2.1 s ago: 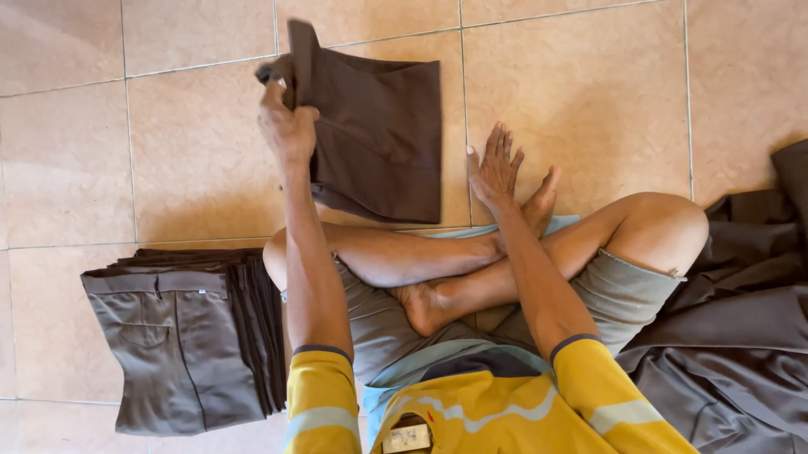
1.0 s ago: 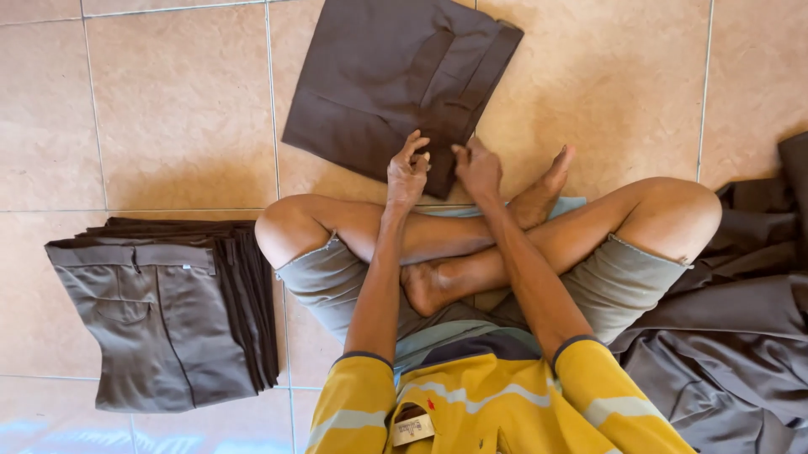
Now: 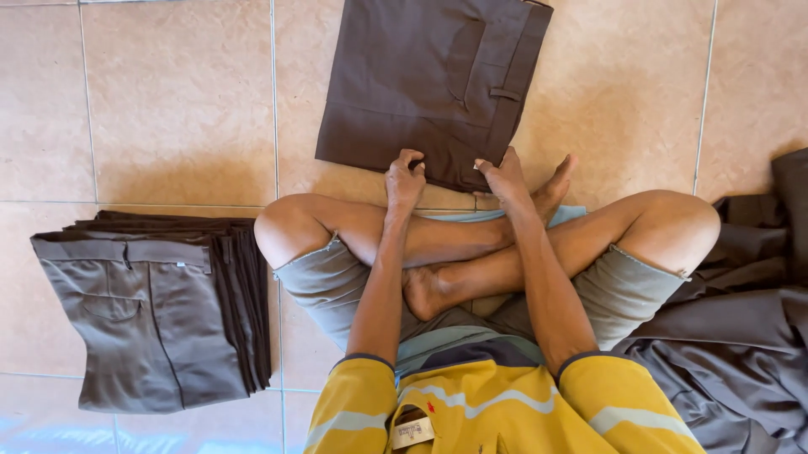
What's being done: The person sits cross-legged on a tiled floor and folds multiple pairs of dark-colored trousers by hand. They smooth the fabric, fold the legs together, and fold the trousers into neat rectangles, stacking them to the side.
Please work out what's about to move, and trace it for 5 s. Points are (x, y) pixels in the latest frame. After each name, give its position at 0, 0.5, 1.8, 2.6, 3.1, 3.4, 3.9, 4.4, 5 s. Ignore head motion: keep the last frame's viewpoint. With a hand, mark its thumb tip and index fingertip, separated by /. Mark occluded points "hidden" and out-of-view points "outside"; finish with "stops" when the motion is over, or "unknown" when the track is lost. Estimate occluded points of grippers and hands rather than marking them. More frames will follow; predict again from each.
dark brown trousers: (432, 88) (448, 69) (483, 71) (447, 79) (413, 96) (424, 94) stops
left hand: (421, 165)/(422, 157) (379, 147)/(359, 153) (372, 130)/(371, 134) (379, 147)/(374, 145) (397, 142)/(354, 119) (404, 121)/(352, 98) stops
right hand: (475, 158)/(489, 153) (546, 113)/(575, 114) (498, 194)/(496, 195) (452, 206)/(453, 203) (505, 148)/(520, 149) (437, 137)/(466, 93) (437, 134)/(464, 93) (487, 122)/(521, 116) (497, 113)/(524, 116)

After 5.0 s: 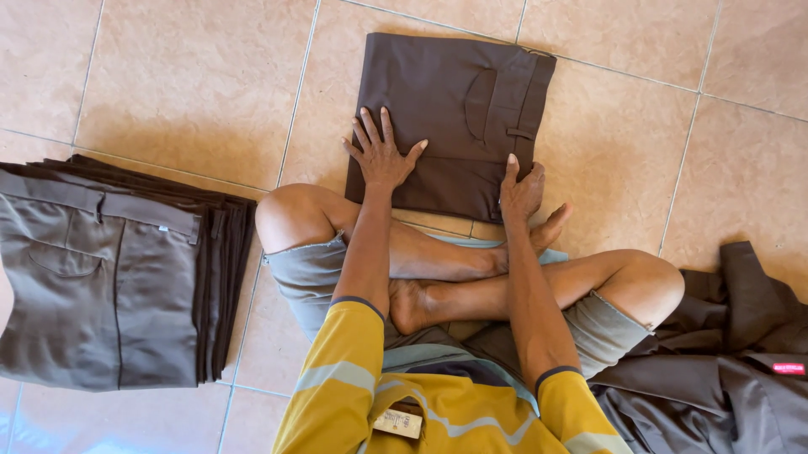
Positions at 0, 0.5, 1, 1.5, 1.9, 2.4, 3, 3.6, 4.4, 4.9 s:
dark brown trousers: (448, 126) (449, 127) (451, 126) (451, 126) (449, 126) (454, 126) (454, 126) (450, 130) (102, 197) (83, 306)
left hand: (427, 144)/(383, 110) (430, 148)/(383, 110) (452, 185)/(430, 130) (450, 187)/(428, 133) (398, 148)/(353, 126) (396, 150)/(353, 143) (386, 142)/(352, 144) (379, 148)/(367, 144) outside (114, 400)/(139, 401)
right hand: (512, 157)/(533, 165) (507, 161)/(535, 163) (445, 192)/(460, 154) (499, 172)/(519, 152) (514, 165)/(533, 170) (509, 163)/(534, 171) (520, 156)/(532, 171) (516, 152)/(529, 158) (240, 6)/(269, 26) (158, 260)/(154, 228)

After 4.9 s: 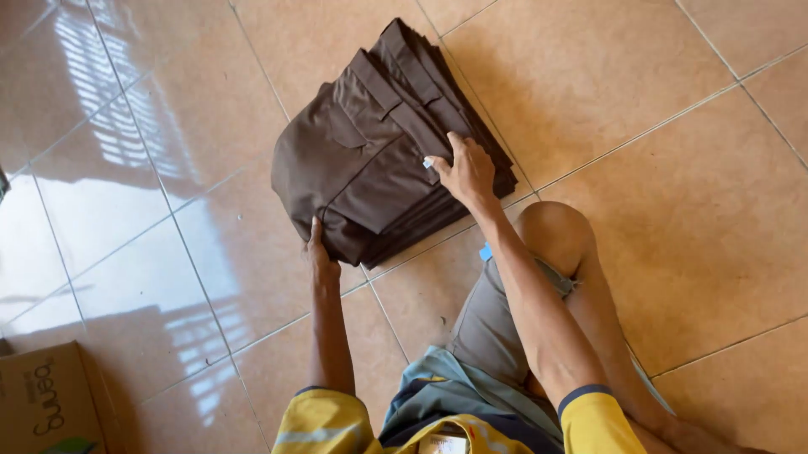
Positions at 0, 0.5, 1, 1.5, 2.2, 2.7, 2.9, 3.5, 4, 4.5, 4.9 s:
dark brown trousers: (369, 145) (359, 139) (352, 140) (369, 139) (457, 183) stops
left hand: (315, 213)/(314, 224) (311, 211)/(306, 216) (310, 198)/(304, 204) (323, 199)/(293, 219) (408, 178)/(379, 156) outside outside outside outside outside outside
right hand: (434, 160)/(451, 136) (435, 142)/(438, 129) (454, 149)/(452, 139) (467, 144)/(476, 128) (502, 155)/(535, 124) outside outside outside outside outside outside

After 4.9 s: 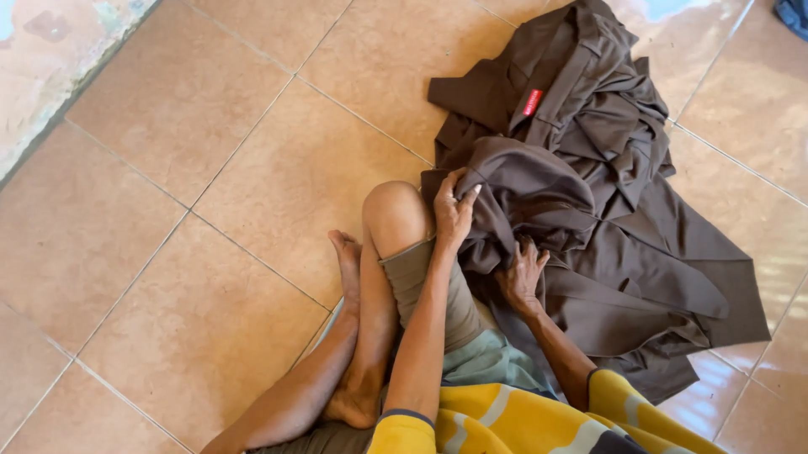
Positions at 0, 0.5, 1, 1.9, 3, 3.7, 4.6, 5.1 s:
dark brown trousers: (520, 202) (409, 161) (238, 268) (195, 302) (182, 346) (208, 328) (213, 335) (174, 372)
left hand: (478, 185)/(469, 169) (356, 174)/(335, 166) (200, 324)/(199, 355) (212, 387)/(172, 381) (266, 306)/(247, 300) (263, 309)/(264, 301) (265, 315)/(269, 310) (158, 298)/(164, 325)
right hand: (497, 271)/(514, 242) (461, 190)/(478, 177) (309, 266)/(274, 221) (250, 298)/(213, 265) (278, 280)/(277, 277) (287, 252)/(305, 245) (295, 261)/(314, 244) (255, 256)/(258, 284)

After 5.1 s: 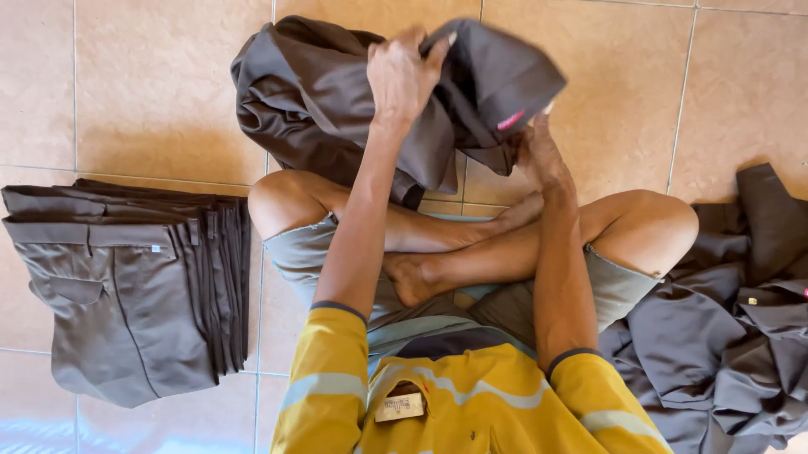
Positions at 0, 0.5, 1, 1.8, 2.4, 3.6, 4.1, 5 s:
dark brown trousers: (385, 103) (380, 106) (380, 104) (390, 106) (398, 104) (374, 112) (371, 107) (435, 91)
left hand: (452, 37)/(420, 60) (422, 178)/(394, 132) (427, 175)/(398, 125) (429, 188)/(404, 136) (485, 194)/(501, 141) (324, 90)/(328, 89) (442, 117)/(443, 103) (461, 2)/outside
right hand: (548, 110)/(494, 125) (492, 186)/(494, 173) (503, 97)/(518, 99) (516, 95)/(514, 93) (472, 191)/(477, 202) (555, 165)/(529, 156) (518, 167)/(506, 112) (574, 159)/(594, 124)

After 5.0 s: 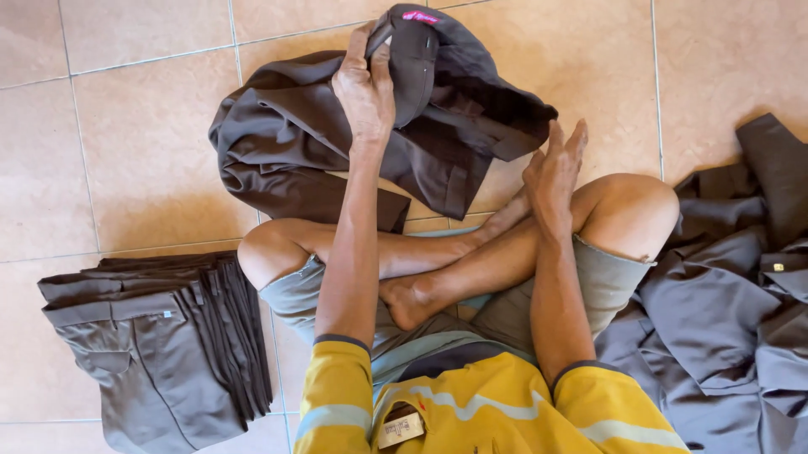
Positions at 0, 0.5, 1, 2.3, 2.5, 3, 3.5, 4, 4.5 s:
dark brown trousers: (379, 129) (387, 125) (382, 133) (369, 135) (362, 135) (337, 151) (364, 77) (346, 116) (400, 98)
left hand: (381, 44)/(380, 27) (363, 51)/(366, 42) (387, 69)/(389, 55) (489, 156)/(494, 141) (457, 167)/(460, 154) (503, 191)/(499, 176) (188, 106)/(179, 99) (209, 173)/(221, 178) (225, 174)/(235, 179)
right hand: (543, 158)/(555, 119) (451, 216)/(469, 209) (452, 211)/(480, 203) (489, 162)/(495, 153) (480, 155)/(492, 141) (332, 220)/(325, 168) (516, 136)/(516, 118) (364, 208)/(351, 192) (575, 126)/(588, 116)

